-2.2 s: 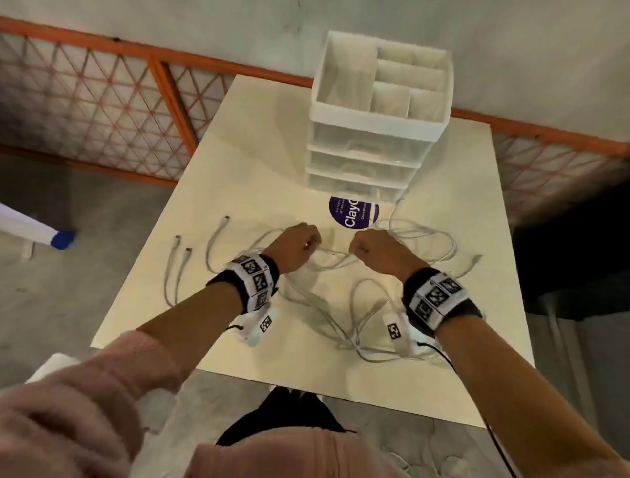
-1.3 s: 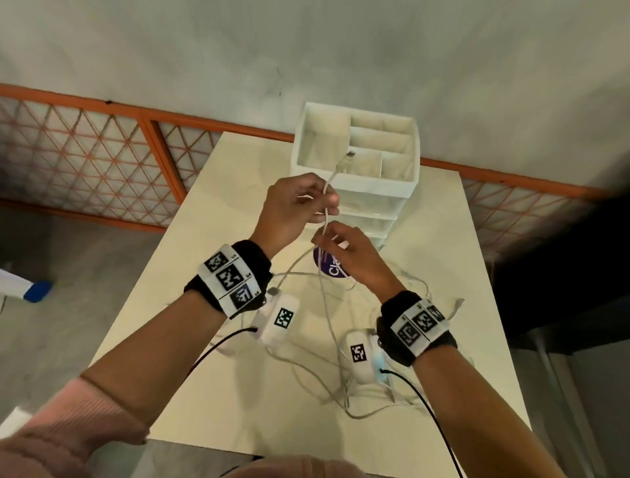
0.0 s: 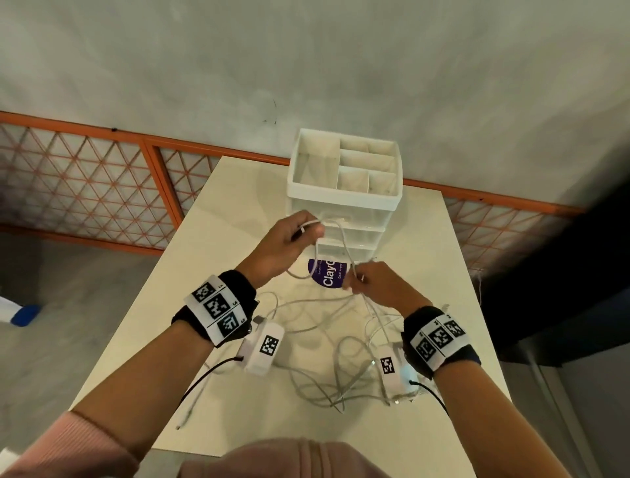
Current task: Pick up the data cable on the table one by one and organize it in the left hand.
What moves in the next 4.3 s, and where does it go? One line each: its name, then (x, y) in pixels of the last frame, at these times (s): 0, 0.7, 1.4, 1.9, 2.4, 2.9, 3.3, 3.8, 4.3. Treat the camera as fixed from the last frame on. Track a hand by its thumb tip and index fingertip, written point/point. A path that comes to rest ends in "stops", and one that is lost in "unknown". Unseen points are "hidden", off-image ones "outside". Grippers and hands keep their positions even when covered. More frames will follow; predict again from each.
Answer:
bunch of white data cables: (345, 266) (347, 297) (343, 322) (310, 341) (265, 322) (275, 316) (296, 300) (306, 283) (329, 275)
left hand: (322, 226)/(321, 237) (332, 236)/(337, 232) (277, 220)/(276, 228) (263, 309)/(264, 319) (229, 283)/(237, 293) (222, 284)/(237, 296) (282, 245)/(303, 249) (286, 206)/(298, 225) (316, 232)/(299, 231)
right hand: (347, 278)/(347, 287) (367, 272)/(368, 286) (399, 277)/(392, 287) (403, 325)/(395, 328) (252, 359)/(237, 357) (293, 288)/(284, 290) (305, 276)/(298, 279) (293, 295)/(297, 303) (350, 275)/(349, 274)

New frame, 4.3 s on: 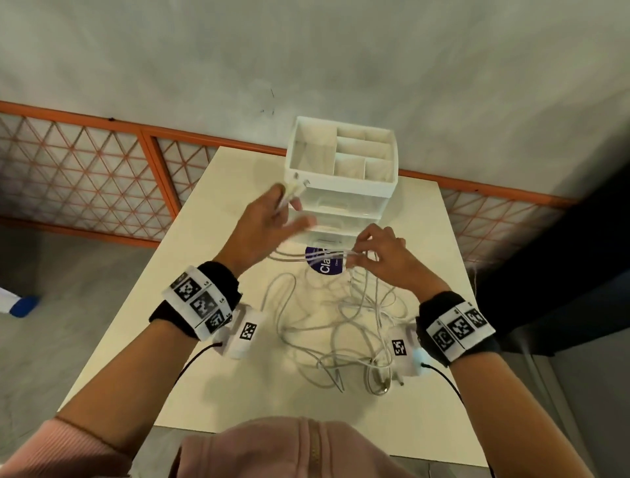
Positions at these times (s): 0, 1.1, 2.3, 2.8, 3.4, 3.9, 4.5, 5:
bunch of white data cables: (325, 256) (349, 251) (380, 219) (351, 255) (358, 268) (279, 226) (249, 255) (266, 276)
left hand: (312, 213)/(296, 212) (280, 229)/(277, 208) (343, 186)/(340, 181) (278, 218)/(261, 204) (356, 225)/(363, 217) (247, 222)/(236, 224) (233, 240)/(217, 247) (253, 250)/(237, 253)
right hand: (346, 257)/(345, 258) (383, 250)/(384, 264) (356, 258)/(358, 227) (389, 235)/(384, 249) (359, 214)/(353, 228) (326, 237)/(325, 248) (253, 324)/(247, 314) (298, 275)/(296, 273)

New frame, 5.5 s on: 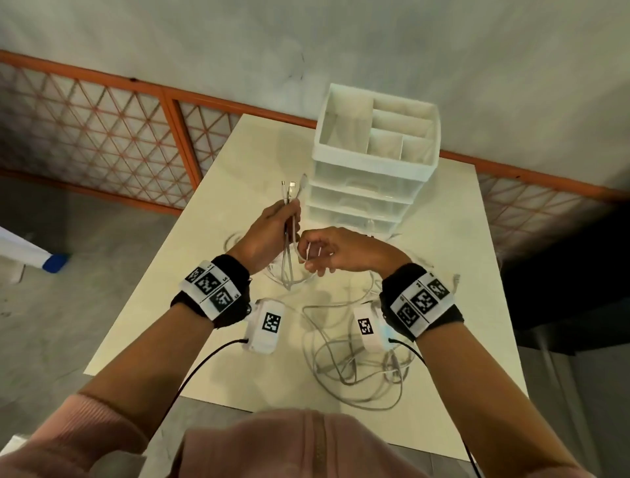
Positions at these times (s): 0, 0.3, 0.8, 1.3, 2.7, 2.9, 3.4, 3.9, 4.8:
bunch of white data cables: (290, 266) (285, 258) (310, 258) (292, 259) (284, 265) (287, 268) (297, 279) (287, 261) (289, 262)
left hand: (298, 200)/(298, 215) (244, 174)/(241, 193) (333, 212)/(338, 200) (258, 154)/(258, 166) (244, 227)/(234, 230) (271, 234)/(262, 241) (311, 222)/(310, 236) (223, 166)/(236, 171) (273, 182)/(278, 195)
right hand: (302, 265)/(302, 260) (372, 267)/(381, 276) (341, 215)/(339, 227) (373, 288)/(373, 290) (324, 335)/(312, 329) (332, 340)/(327, 335) (308, 236)/(326, 223) (359, 313)/(352, 307) (369, 267)/(373, 276)

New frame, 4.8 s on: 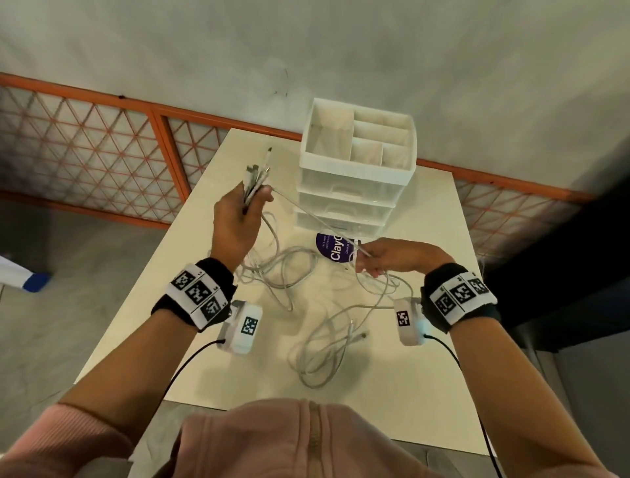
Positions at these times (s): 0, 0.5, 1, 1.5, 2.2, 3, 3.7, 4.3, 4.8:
bunch of white data cables: (281, 261) (274, 263) (274, 265) (284, 266) (272, 262) (273, 269) (292, 269) (295, 271) (281, 268)
left hand: (263, 185)/(269, 199) (207, 183)/(210, 199) (235, 209)/(220, 219) (300, 223)/(286, 238) (232, 207)/(216, 220) (208, 230)/(193, 235) (239, 244)/(216, 236) (295, 231)/(290, 230) (216, 183)/(228, 209)
right hand: (356, 265)/(360, 273) (398, 250)/(394, 256) (396, 170)/(388, 174) (326, 209)/(326, 214) (363, 200)/(362, 223) (345, 270)/(336, 268) (360, 339)/(360, 329) (304, 214)/(308, 215) (326, 252)/(341, 283)

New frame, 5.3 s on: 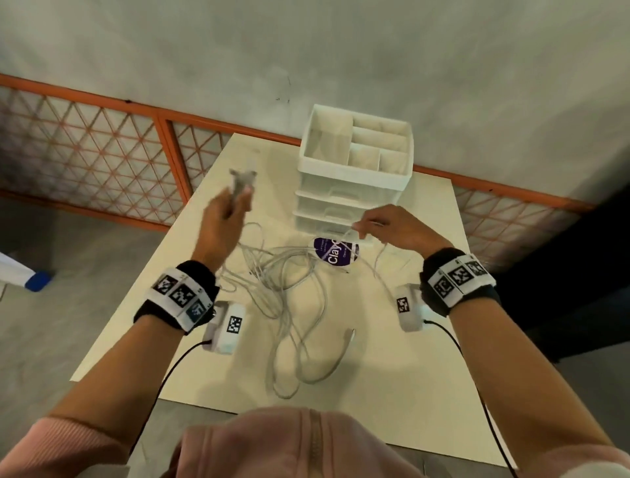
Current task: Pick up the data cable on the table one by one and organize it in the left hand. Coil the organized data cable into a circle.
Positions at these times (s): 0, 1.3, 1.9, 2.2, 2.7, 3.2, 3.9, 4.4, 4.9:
bunch of white data cables: (283, 276) (281, 272) (283, 278) (293, 276) (315, 277) (318, 267) (316, 261) (317, 256) (320, 262)
left hand: (248, 187)/(252, 208) (210, 196)/(213, 210) (248, 216)/(231, 243) (283, 215)/(267, 236) (335, 220)/(339, 226) (334, 208)/(339, 227) (331, 193)/(344, 202) (343, 197)/(351, 186) (337, 182)/(345, 188)
right hand: (352, 225)/(362, 240) (364, 229)/(372, 242) (357, 348)/(348, 340) (371, 282)/(364, 279) (348, 212)/(343, 195) (353, 201)/(346, 193) (340, 186)/(335, 187) (346, 177)/(343, 178) (341, 188)/(339, 186)

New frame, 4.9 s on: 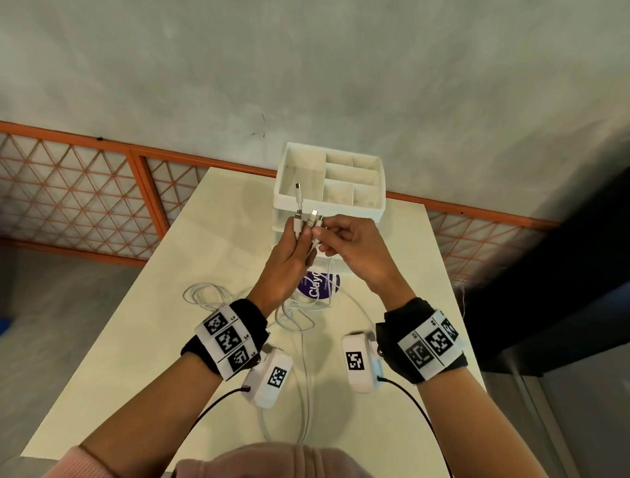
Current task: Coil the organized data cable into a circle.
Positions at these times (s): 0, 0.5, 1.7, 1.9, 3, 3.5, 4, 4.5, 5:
bunch of white data cables: (297, 306) (302, 303) (312, 290) (311, 289) (297, 293) (342, 255) (330, 236) (306, 271) (286, 291)
left hand: (310, 225)/(319, 229) (318, 229)/(325, 229) (330, 244)/(346, 256) (328, 235)/(346, 253) (296, 240)/(267, 241) (305, 234)/(297, 250) (264, 242)/(247, 260) (270, 259)/(253, 256) (284, 206)/(268, 229)
right hand: (315, 229)/(314, 227) (324, 229)/(323, 213) (334, 218)/(328, 224) (329, 222)/(322, 225) (319, 312)/(343, 322) (335, 288)/(353, 300) (402, 218)/(398, 254) (375, 269)/(379, 292) (275, 307)/(281, 312)

